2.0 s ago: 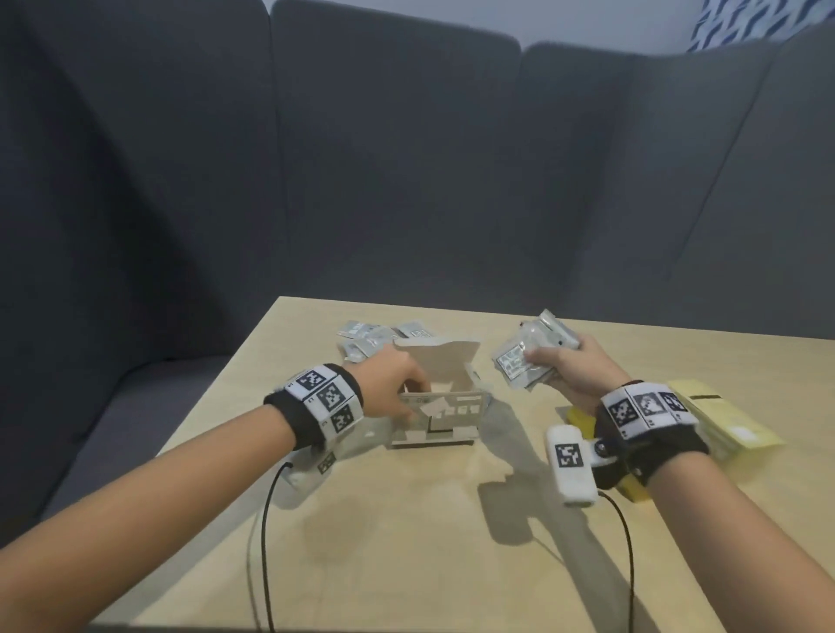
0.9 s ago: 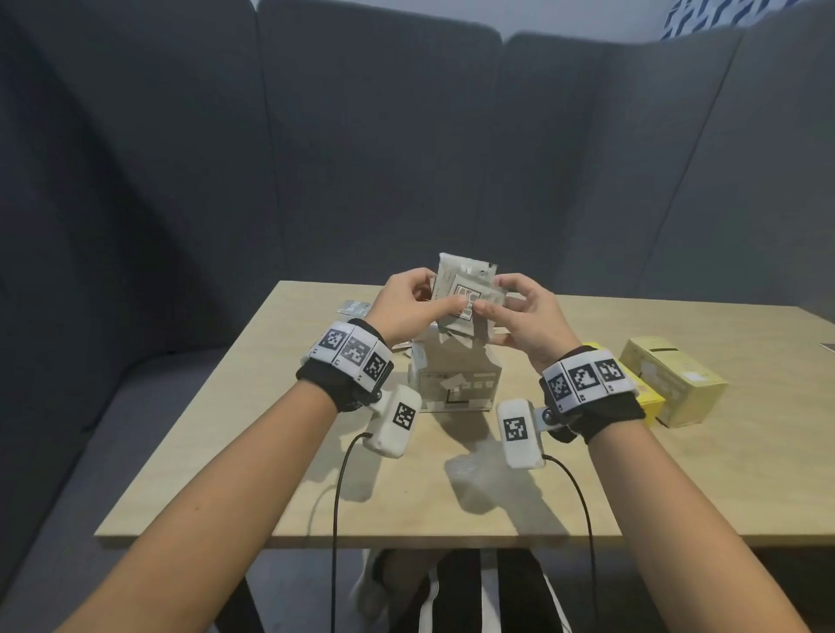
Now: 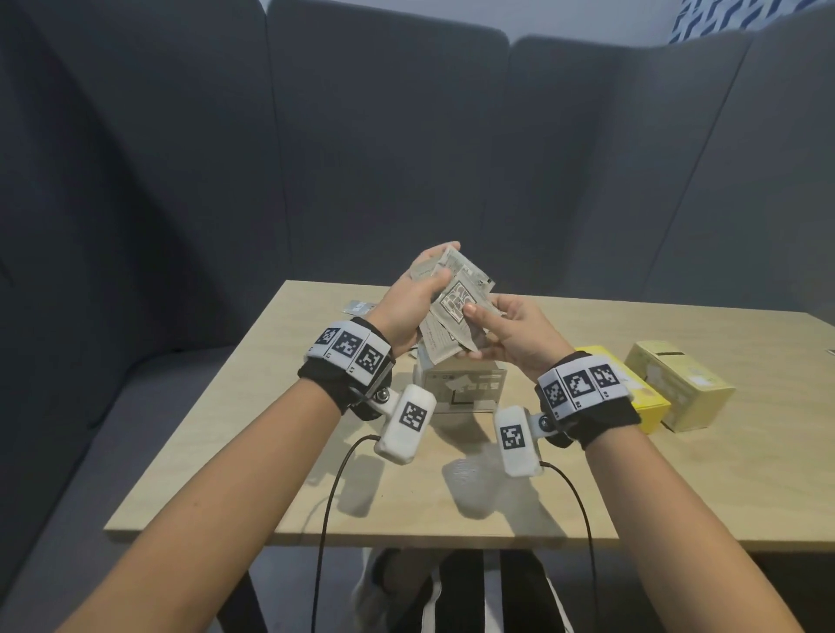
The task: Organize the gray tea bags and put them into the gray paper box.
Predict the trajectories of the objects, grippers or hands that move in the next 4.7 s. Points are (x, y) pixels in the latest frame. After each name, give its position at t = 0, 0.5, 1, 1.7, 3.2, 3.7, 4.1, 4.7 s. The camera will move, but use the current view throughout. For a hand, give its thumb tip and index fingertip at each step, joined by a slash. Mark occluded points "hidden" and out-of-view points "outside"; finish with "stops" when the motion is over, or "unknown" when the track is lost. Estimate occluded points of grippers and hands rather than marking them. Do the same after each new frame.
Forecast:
bunch of gray tea bags: (453, 304) (475, 271) (425, 257) (438, 240) (438, 250) (440, 274) (456, 270) (471, 262)
left hand: (446, 273)/(462, 253) (387, 269)/(386, 242) (414, 216)/(413, 210) (457, 207)/(463, 241) (433, 246)/(449, 252) (449, 270)/(452, 273) (443, 278)/(461, 264) (439, 278)/(452, 268)
right hand: (464, 306)/(462, 310) (494, 280)/(486, 275) (436, 252)/(435, 269) (416, 264)/(411, 232) (463, 255)/(445, 223) (447, 254)/(435, 247) (464, 262)/(483, 243) (487, 258)/(491, 240)

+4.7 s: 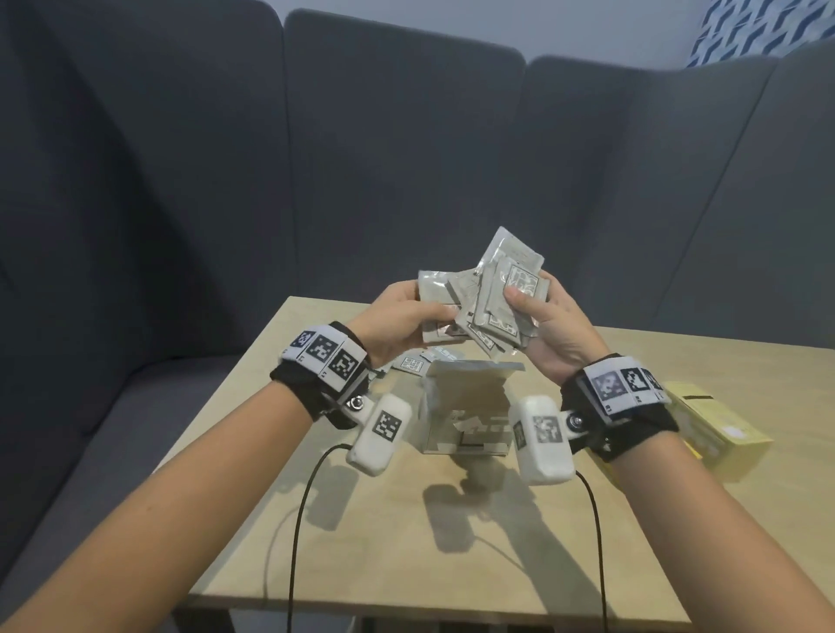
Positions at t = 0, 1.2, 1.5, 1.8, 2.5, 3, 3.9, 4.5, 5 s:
gray paper box: (467, 410) (467, 410) (467, 410) (467, 410) (467, 410) (467, 410) (467, 410) (486, 417) (503, 436)
bunch of gray tea bags: (487, 296) (467, 377) (483, 355) (466, 345) (446, 363) (455, 371) (507, 366) (478, 382) (490, 415)
left hand: (451, 313)/(466, 303) (452, 343)/(461, 338) (421, 329)/(426, 317) (470, 351)/(478, 358) (471, 342)/(479, 348) (489, 325)/(493, 347) (429, 380)/(421, 333) (477, 434)/(459, 377) (504, 455)/(475, 413)
right hand: (505, 293)/(508, 271) (465, 377)/(457, 353) (493, 341)/(492, 323) (467, 323)/(474, 309) (429, 425)/(443, 309) (429, 417)/(435, 328) (499, 383)/(498, 351) (481, 383)/(490, 369) (494, 411)/(503, 417)

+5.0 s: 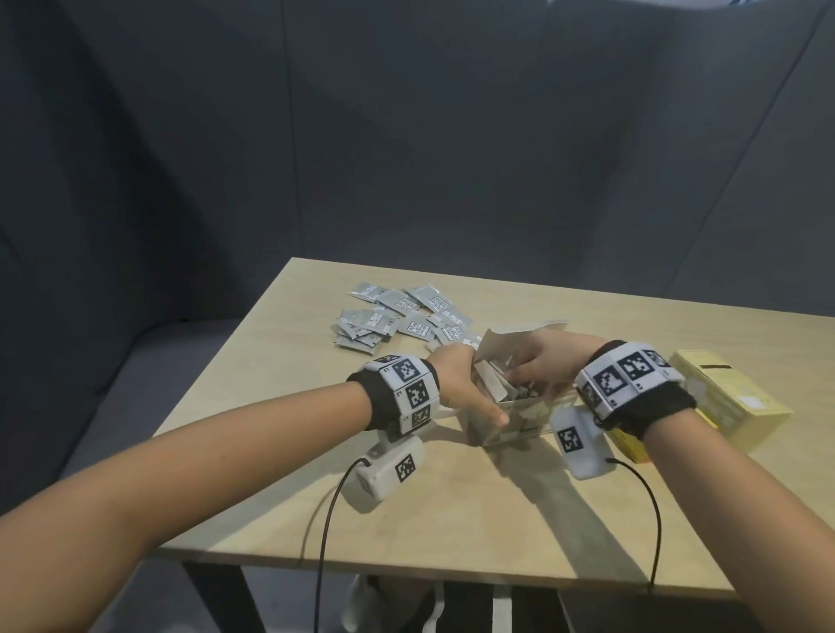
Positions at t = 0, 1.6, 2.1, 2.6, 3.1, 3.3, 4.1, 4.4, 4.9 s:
gray paper box: (513, 402) (563, 361) stops
bunch of gray tea bags: (398, 322) (398, 308) (391, 306) (413, 294) (415, 308) (400, 326) (402, 335) (399, 334) (418, 331)
left hand: (512, 422)/(483, 378) (384, 350)/(385, 318) (379, 287)/(377, 274) (393, 288)/(404, 287) (396, 284)/(422, 316) (402, 281)/(426, 316) (422, 324)/(422, 323) (428, 293)/(437, 317) (397, 293)/(422, 297)
right hand: (504, 377)/(512, 383) (408, 352)/(434, 340) (438, 323)/(442, 315) (447, 297)/(450, 277) (452, 298)/(454, 275) (402, 341)/(396, 316) (430, 337)/(429, 323) (408, 343)/(423, 319) (460, 293)/(478, 274)

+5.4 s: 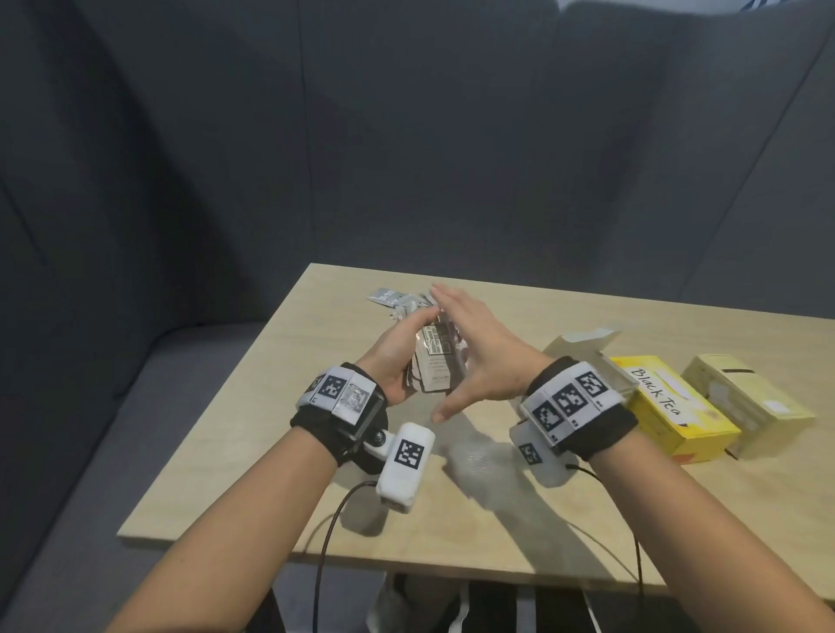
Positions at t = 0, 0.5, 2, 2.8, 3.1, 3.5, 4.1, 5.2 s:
gray paper box: (587, 358) (587, 358) (587, 358) (587, 358) (587, 358) (587, 358) (587, 358) (568, 396)
bunch of gray tea bags: (434, 352) (449, 347) (470, 311) (451, 331) (458, 336) (471, 330) (496, 303) (606, 342)
left hand: (442, 306)/(465, 322) (428, 290)/(480, 326) (437, 282)/(453, 267) (436, 287)/(469, 316) (482, 299)/(496, 326) (493, 287)/(511, 320) (474, 265)/(519, 295) (540, 401)/(552, 388)
right hand: (428, 412)/(429, 292) (433, 400)/(433, 315) (459, 334)/(480, 292) (437, 375)/(451, 303) (435, 384)/(442, 296) (453, 369)/(453, 297) (486, 320)/(494, 286) (611, 338)/(623, 325)

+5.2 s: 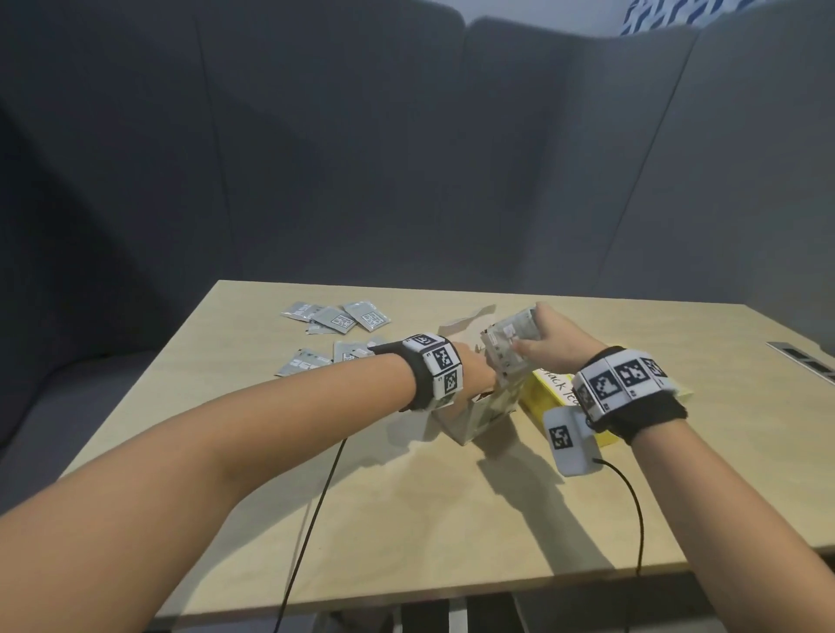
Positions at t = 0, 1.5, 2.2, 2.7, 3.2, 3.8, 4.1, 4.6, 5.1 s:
gray paper box: (480, 398) (479, 413) (499, 382) stops
bunch of gray tea bags: (510, 342) (491, 390) hidden hidden hidden hidden hidden hidden hidden
bunch of gray tea bags: (334, 335) (334, 335) (334, 335) (329, 332) (324, 327) (329, 322) (336, 325) (399, 303) (402, 301)
left hand: (452, 407)/(462, 393) (449, 425)/(485, 393) (323, 366)/(307, 355) (320, 368)/(297, 354) (292, 325)/(293, 326) (311, 318)/(308, 309) (325, 313)/(331, 319) (361, 301)/(346, 288) (376, 325)/(358, 294)
right hand: (513, 338)/(524, 324) (488, 380)/(484, 392) (355, 342)/(359, 344) (339, 345)/(361, 340) (326, 331)/(342, 326) (335, 289)/(346, 309) (335, 324)/(368, 292) (399, 311)/(416, 311) (400, 312)/(415, 311)

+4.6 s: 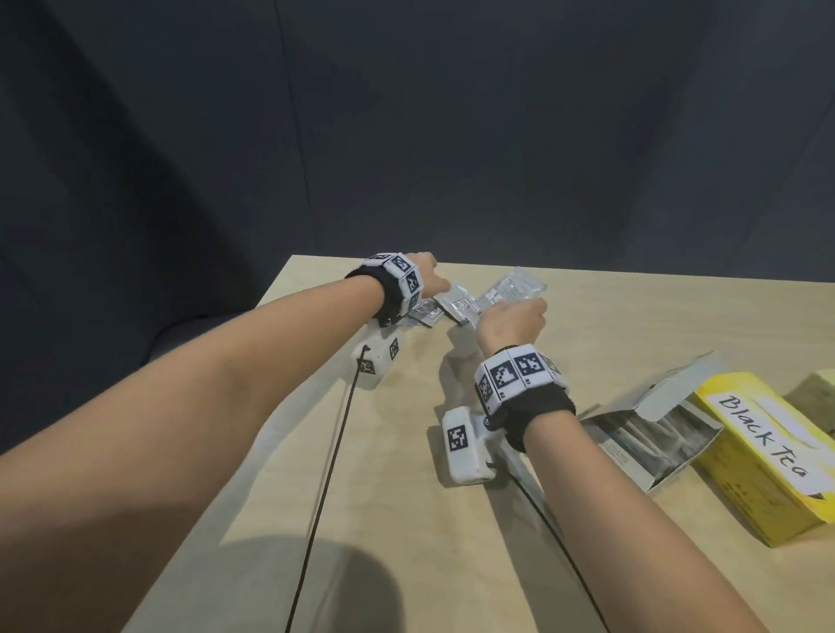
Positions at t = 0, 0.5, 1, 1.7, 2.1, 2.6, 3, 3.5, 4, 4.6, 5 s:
bunch of gray tea bags: (504, 294) (506, 291) (466, 299) (489, 297) (441, 365) (439, 351) (450, 326) (428, 341) (438, 331) (443, 338) (461, 324)
left hand: (452, 288)/(433, 269) (468, 317)/(445, 274) (458, 290)/(475, 277) (421, 348)/(414, 320) (405, 380)/(401, 313) (414, 338)/(427, 278) (502, 313)/(493, 315) (440, 332)/(464, 334) (451, 301)/(483, 323) (488, 311)/(495, 329) (469, 295)/(510, 324)
right hand: (505, 305)/(525, 304) (505, 306)/(523, 304) (476, 304)/(493, 301) (497, 312)/(515, 304) (455, 373)/(463, 369) (445, 363)/(453, 349) (459, 344)/(444, 339) (409, 420)/(466, 263) (414, 397)/(450, 289) (405, 417)/(443, 287) (439, 393)/(475, 288)

